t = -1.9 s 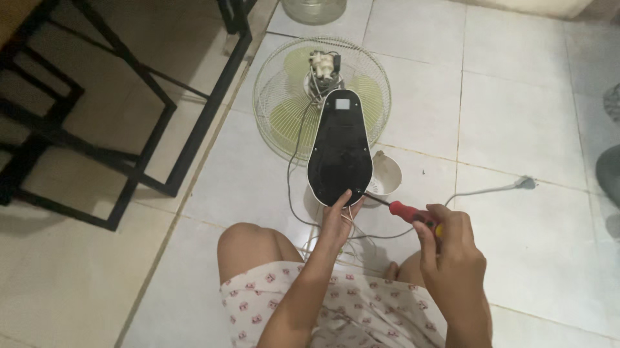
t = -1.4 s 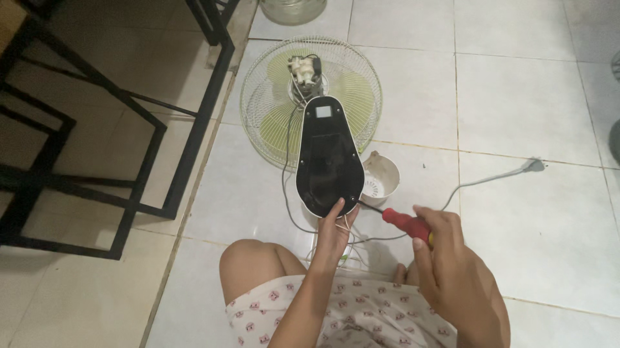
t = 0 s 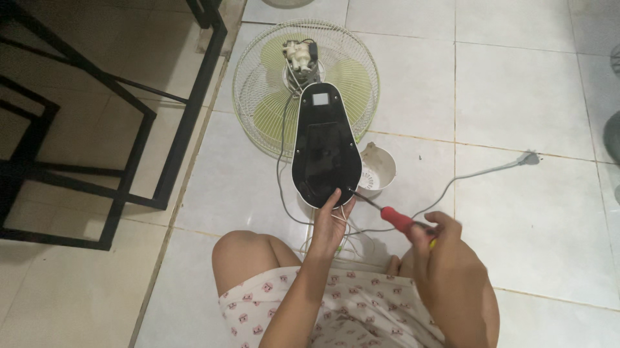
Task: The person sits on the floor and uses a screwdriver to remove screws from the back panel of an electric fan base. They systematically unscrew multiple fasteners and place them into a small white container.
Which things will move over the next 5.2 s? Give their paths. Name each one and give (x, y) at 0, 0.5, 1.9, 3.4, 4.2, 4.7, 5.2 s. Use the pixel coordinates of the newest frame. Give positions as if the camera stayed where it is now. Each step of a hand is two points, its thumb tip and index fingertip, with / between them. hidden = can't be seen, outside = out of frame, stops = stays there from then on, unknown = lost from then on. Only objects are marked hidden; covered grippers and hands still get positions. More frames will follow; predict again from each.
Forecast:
right hand: (414, 231)/(433, 217) (420, 241)/(433, 225) (412, 239)/(436, 223) (411, 246)/(427, 214) (421, 240)/(434, 198) (417, 223)/(421, 212) (410, 237)/(421, 217)

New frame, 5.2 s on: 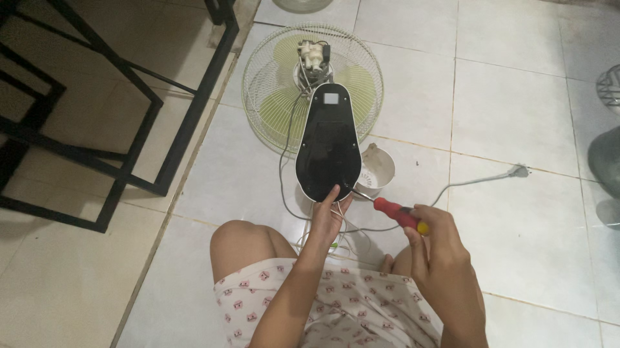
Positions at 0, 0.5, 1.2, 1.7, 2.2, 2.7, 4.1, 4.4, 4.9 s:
red-handled screwdriver: (390, 209) (393, 202) (390, 210) (389, 209) (381, 210) (381, 209) (448, 209) (440, 187) (386, 195)
left hand: (337, 188)/(338, 179) (337, 187)/(337, 178) (338, 188)/(338, 179) (337, 187)/(335, 176) (336, 187)/(333, 177) (334, 187)/(331, 177) (334, 186)/(332, 176) (315, 185)/(301, 174) (317, 198)/(303, 176)
right hand: (409, 226)/(420, 208) (418, 219)/(420, 200) (403, 224)/(422, 220) (413, 235)/(408, 208) (395, 228)/(408, 207) (392, 225)/(412, 212) (456, 223)/(484, 216) (442, 202)/(453, 200) (386, 204)/(390, 202)

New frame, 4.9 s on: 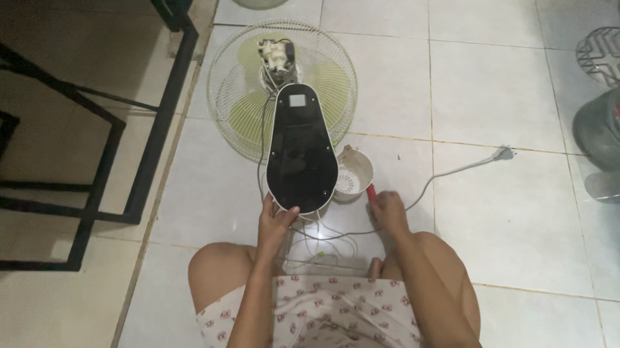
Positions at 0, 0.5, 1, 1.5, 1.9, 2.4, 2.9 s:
small dark screw: (398, 157) (399, 152) (409, 176) (284, 216) (273, 216) hidden hidden
left hand: (296, 208)/(280, 186) (299, 210)/(276, 186) (306, 204)/(280, 181) (308, 201)/(292, 179) stops
right hand: (372, 202)/(376, 199) (395, 156)/(402, 156) (407, 171)/(408, 172) (319, 200)/(315, 193) (303, 199)/(307, 188) (305, 200)/(304, 195) (307, 198)/(310, 188)

